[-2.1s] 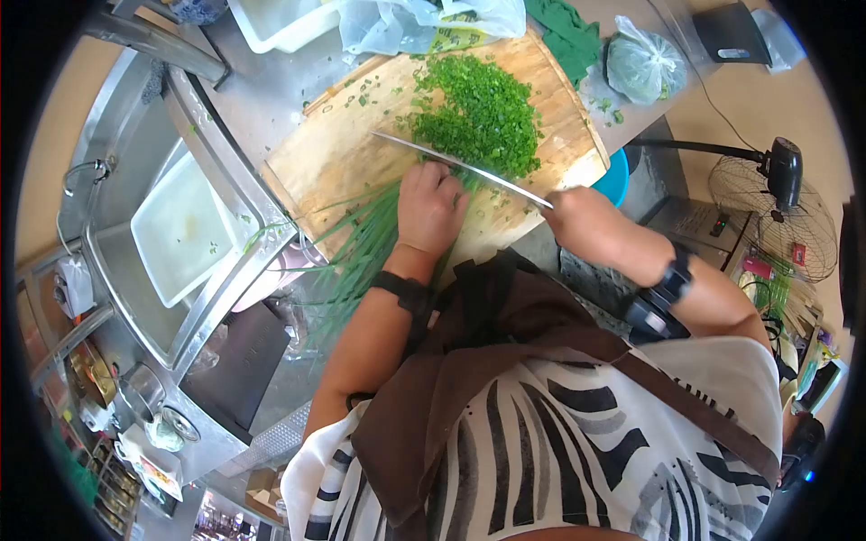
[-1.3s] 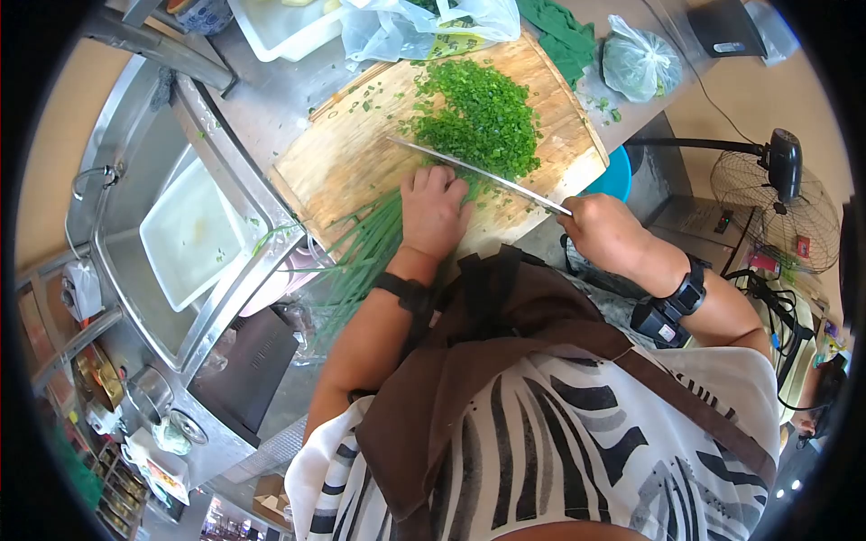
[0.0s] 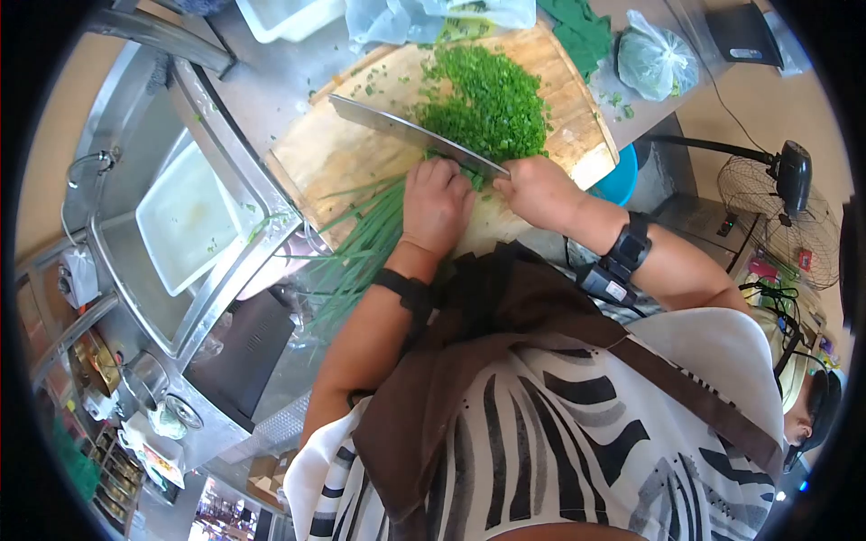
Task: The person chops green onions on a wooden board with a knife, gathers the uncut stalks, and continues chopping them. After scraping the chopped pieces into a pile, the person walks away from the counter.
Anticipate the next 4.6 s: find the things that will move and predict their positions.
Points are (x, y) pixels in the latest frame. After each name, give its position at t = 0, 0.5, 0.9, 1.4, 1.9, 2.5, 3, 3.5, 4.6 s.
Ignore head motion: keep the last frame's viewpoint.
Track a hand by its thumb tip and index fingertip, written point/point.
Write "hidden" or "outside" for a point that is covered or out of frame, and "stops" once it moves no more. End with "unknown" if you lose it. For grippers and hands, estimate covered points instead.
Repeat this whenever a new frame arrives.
steel cleaver with wooden handle: (422, 137) (461, 154) (458, 120) (497, 93) stops
bunch of green onion stalks: (379, 230) (380, 232) (384, 225) (422, 203) (442, 212) (419, 213) (423, 203) (424, 203) (414, 200)
pile of chopped green onions: (489, 103) (489, 103) (507, 85) (559, 142) stops
left hand: (469, 196)/(465, 191) (471, 195)/(465, 189) (468, 201)/(468, 188) (477, 175)/(475, 155) (449, 135)/(431, 135) (446, 168)/(425, 167) (448, 158)/(436, 152) (455, 159)/(447, 150) (467, 164)/(461, 157)
right hand: (498, 189)/(511, 192) (531, 208)/(542, 212) (524, 165)/(531, 160) (554, 131)/(569, 113) (481, 190)/(499, 189) (435, 165)/(445, 167) (447, 165)/(450, 168) (456, 167)/(463, 159) (465, 168)/(454, 170)

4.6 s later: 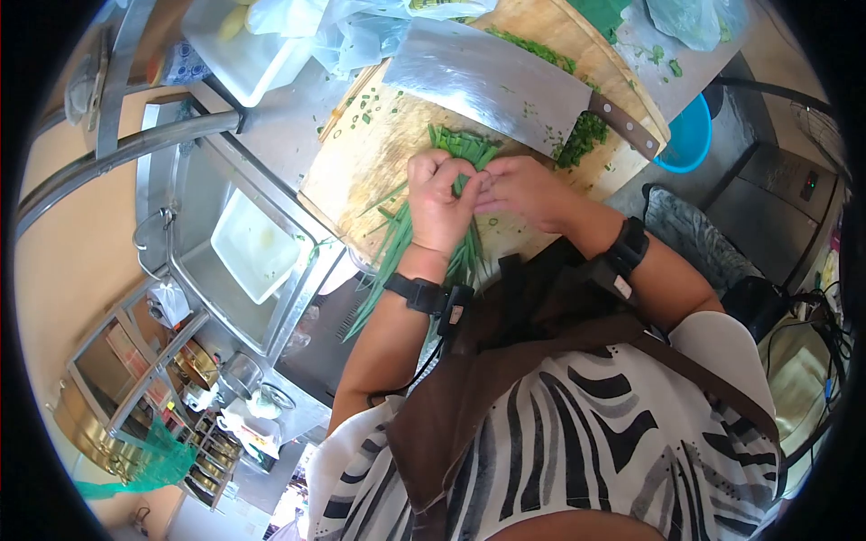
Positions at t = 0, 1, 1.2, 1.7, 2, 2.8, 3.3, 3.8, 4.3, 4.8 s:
steel cleaver with wooden handle: (503, 91) (497, 101) (498, 106) (477, 143) (444, 116) (462, 141) (430, 119) (429, 129) (480, 148) (488, 164)
bunch of green onion stalks: (428, 227) (403, 243) (397, 246) (400, 235) (402, 239) stops
left hand: (480, 177)/(469, 174) (474, 173)/(467, 177) (474, 173)/(465, 176) (468, 162)/(466, 164) (468, 164)/(465, 170) (466, 171)/(463, 178) (468, 177)/(464, 179) (468, 180)/(464, 182) stops
right hand: (477, 184)/(468, 184) (578, 138)/(579, 151) (574, 164)/(583, 174) (567, 196)/(569, 188) (521, 161)/(530, 156) (550, 194)/(563, 188) (517, 163)/(528, 157) (516, 172)/(528, 168) (565, 204)/(573, 198) (566, 221)/(584, 214)

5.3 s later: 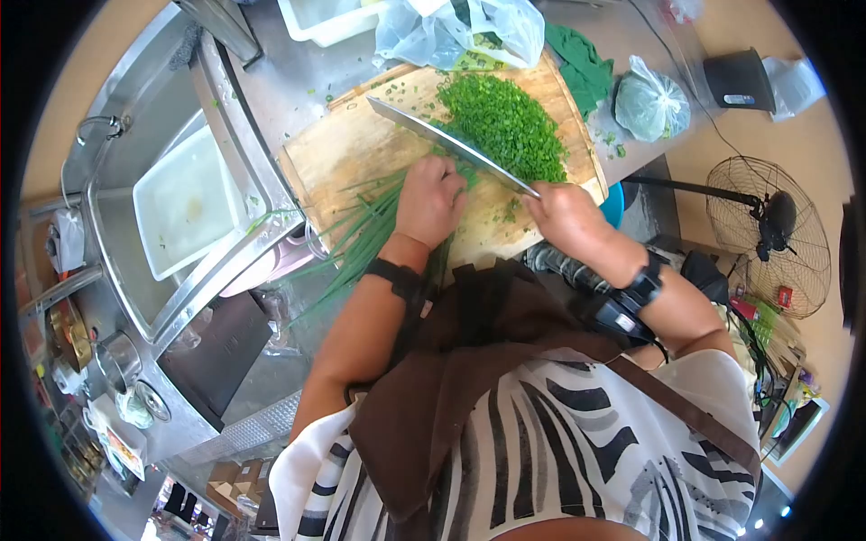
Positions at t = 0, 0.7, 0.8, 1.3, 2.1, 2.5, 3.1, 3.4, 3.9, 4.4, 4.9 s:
steel cleaver with wooden handle: (457, 145) (466, 151) (484, 175) (466, 157) (481, 180) (441, 145) (423, 145) (472, 185) (452, 172) (419, 151) (408, 160)
bunch of green onion stalks: (375, 225) (374, 226) (374, 226) (370, 230) (371, 227) (369, 229) (367, 232) (366, 233) (363, 238) stops
left hand: (462, 198)/(461, 189) (461, 195)/(459, 188) (461, 195)/(459, 189) (459, 201)/(458, 192) (458, 199)/(455, 193) (457, 201)/(456, 194) (454, 205)/(449, 200) (454, 207)/(447, 202) (452, 211)/(447, 203) stops
right hand: (528, 202)/(538, 206) (537, 212)/(545, 214) (552, 233)/(564, 235) (539, 215)/(549, 218) (547, 240)/(559, 241) (506, 202)/(514, 204) (493, 202)/(502, 203) (544, 242)/(552, 244) (529, 228)/(537, 230) (489, 206)/(500, 207) (482, 209)/(493, 211)

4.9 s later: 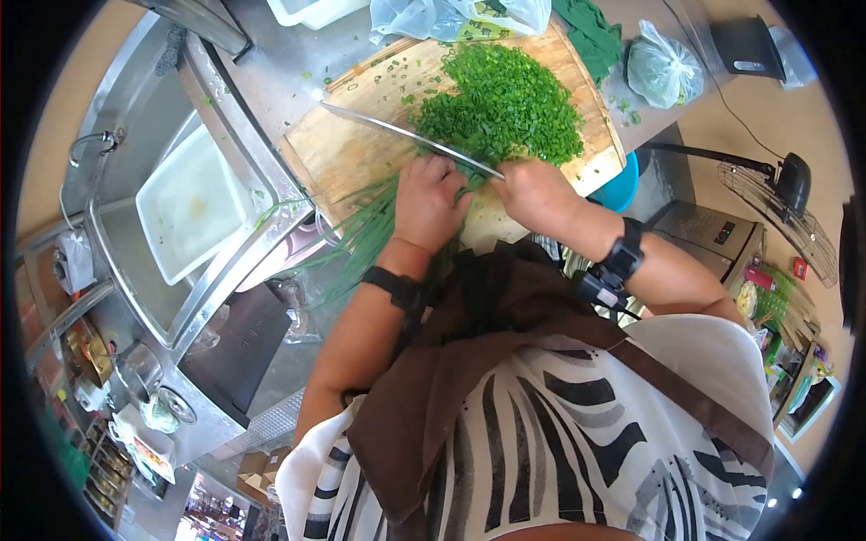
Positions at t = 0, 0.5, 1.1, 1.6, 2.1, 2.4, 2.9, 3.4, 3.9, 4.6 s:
steel cleaver with wooden handle: (417, 138) (477, 168) (480, 175) (446, 149) (411, 143) (458, 127) (492, 108) (505, 105) stops
bunch of green onion stalks: (376, 225) (375, 230) (374, 233) (374, 235) (379, 233) (395, 226) (415, 223) (442, 196) (435, 198) (426, 210)
pile of chopped green onions: (506, 107) (506, 107) (506, 107) (506, 107) (506, 107) (524, 94) (536, 79) stops
left hand: (466, 194)/(460, 186) (464, 196)/(455, 191) (465, 201)/(458, 195) (463, 204)/(456, 199) (469, 207)/(458, 197) (466, 215)/(461, 197) (451, 196)/(459, 177) (467, 165)/(461, 138) (444, 138)/(420, 128) (452, 170)/(433, 165)
right hand: (500, 184)/(511, 186) (555, 225)/(564, 222) (568, 231)/(574, 231) (522, 206)/(534, 207) (487, 199)/(501, 199) (530, 172)/(536, 166) (564, 138)/(577, 117) (474, 175)/(485, 179) (473, 174)/(481, 181) (442, 168)/(445, 173)

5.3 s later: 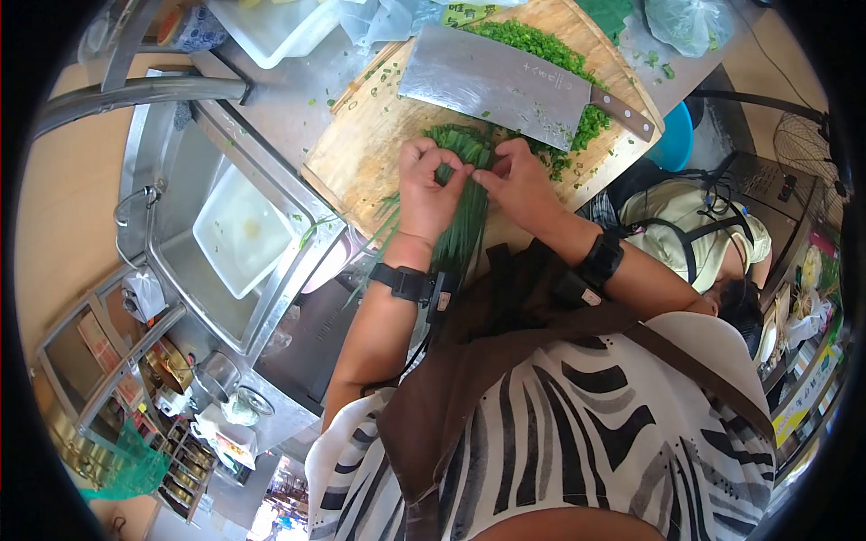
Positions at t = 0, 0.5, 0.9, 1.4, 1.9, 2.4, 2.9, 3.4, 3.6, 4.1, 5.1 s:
steel cleaver with wooden handle: (509, 88) (509, 88) (509, 88) (511, 88) (487, 109) (451, 128) (493, 143) (466, 132) (484, 142) (485, 143) (419, 126)
bunch of green onion stalks: (453, 210) (444, 210) (438, 216) (417, 224) (408, 223) (408, 221) (409, 221) (405, 224) (406, 222) (406, 222) (406, 229)
left hand: (467, 170)/(455, 167) (476, 170)/(463, 167) (475, 165)/(469, 166) (470, 165)/(467, 166) (471, 165)/(468, 168) (466, 160)/(463, 164) (467, 162)/(464, 166) (467, 166)/(464, 170) (468, 164)/(463, 168) (471, 167)/(465, 168) (473, 180)/(469, 178)
right hand: (481, 171)/(495, 157) (483, 164)/(474, 168) (553, 150)/(545, 132) (602, 115)/(591, 90) (581, 160)/(577, 152) (534, 159)/(535, 152) (583, 186)/(582, 177) (561, 171)/(563, 165) (572, 182)/(575, 176) (578, 191)/(588, 187) (502, 159)/(516, 158)

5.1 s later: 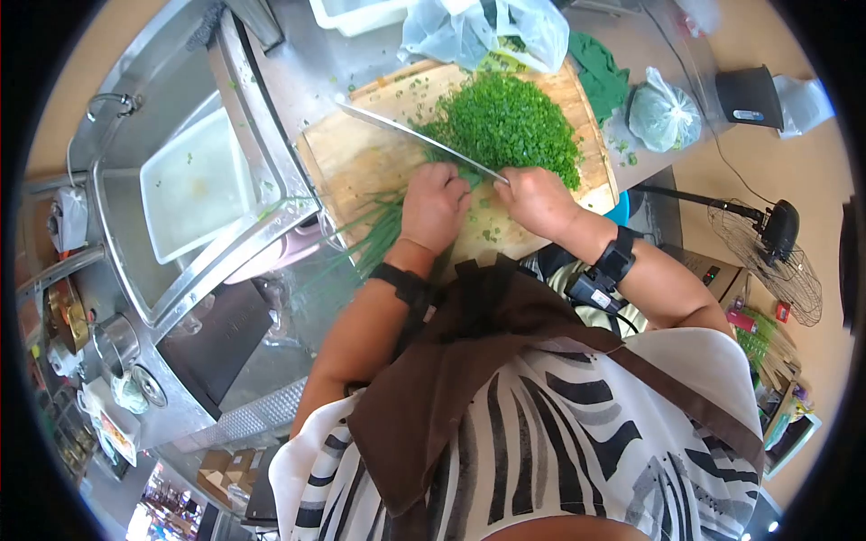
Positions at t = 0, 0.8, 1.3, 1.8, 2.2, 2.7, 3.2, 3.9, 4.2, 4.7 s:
steel cleaver with wooden handle: (426, 139) (460, 155) (432, 140) (442, 168) (475, 182) (447, 155) (426, 165) (426, 165) (461, 183) (431, 165)
bunch of green onion stalks: (388, 226) (387, 228) (386, 232) (388, 231) (386, 234) (385, 237) (385, 239) (386, 244) stops
left hand: (466, 198)/(463, 195) (464, 198)/(461, 193) (464, 208)/(463, 196) (464, 208)/(463, 200) (465, 212)/(463, 205) (461, 204)/(458, 204) (460, 211)/(457, 208) (464, 219)/(460, 211) (459, 217)/(457, 213) (457, 222)/(454, 222)
right hand: (499, 185)/(508, 189) (535, 206)/(541, 206) (503, 193)/(510, 196) (513, 212)/(522, 213) (552, 235)/(560, 234) (514, 207)/(524, 211) (496, 214)/(506, 214) (497, 219)/(504, 217) (538, 238)/(547, 239) (498, 217)/(506, 220)

